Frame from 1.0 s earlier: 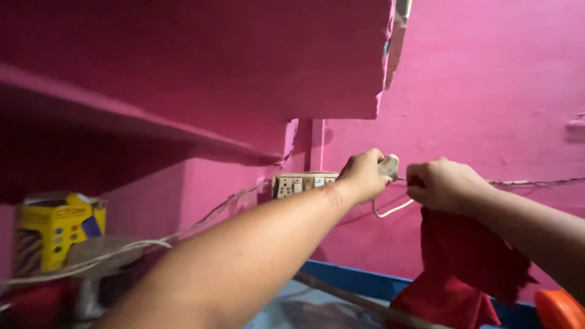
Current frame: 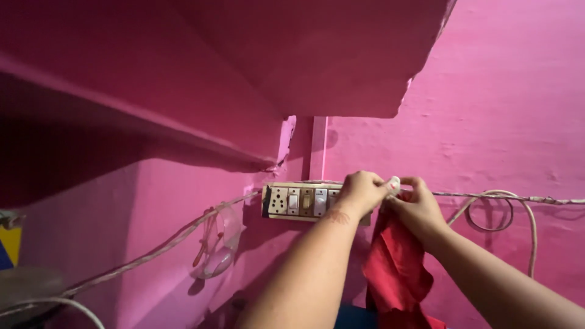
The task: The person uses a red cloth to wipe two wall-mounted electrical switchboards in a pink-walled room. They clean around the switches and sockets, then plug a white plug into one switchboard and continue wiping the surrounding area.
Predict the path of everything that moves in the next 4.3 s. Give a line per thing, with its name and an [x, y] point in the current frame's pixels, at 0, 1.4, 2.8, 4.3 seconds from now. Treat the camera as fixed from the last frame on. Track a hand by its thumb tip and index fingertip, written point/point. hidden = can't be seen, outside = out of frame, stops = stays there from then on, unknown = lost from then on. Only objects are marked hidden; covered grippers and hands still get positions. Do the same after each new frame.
red cloth: [396, 263] [350, 307] [370, 285] [363, 242]
white plug with cord: [392, 186] [339, 208] [342, 205] hidden
left hand: [398, 184]/[386, 188] [334, 208]/[339, 204] [334, 186]/[320, 181] [288, 196]/[280, 188]
right hand: [388, 198]/[397, 184] [342, 227]/[356, 210] [347, 213]/[370, 224] [342, 197]/[362, 198]

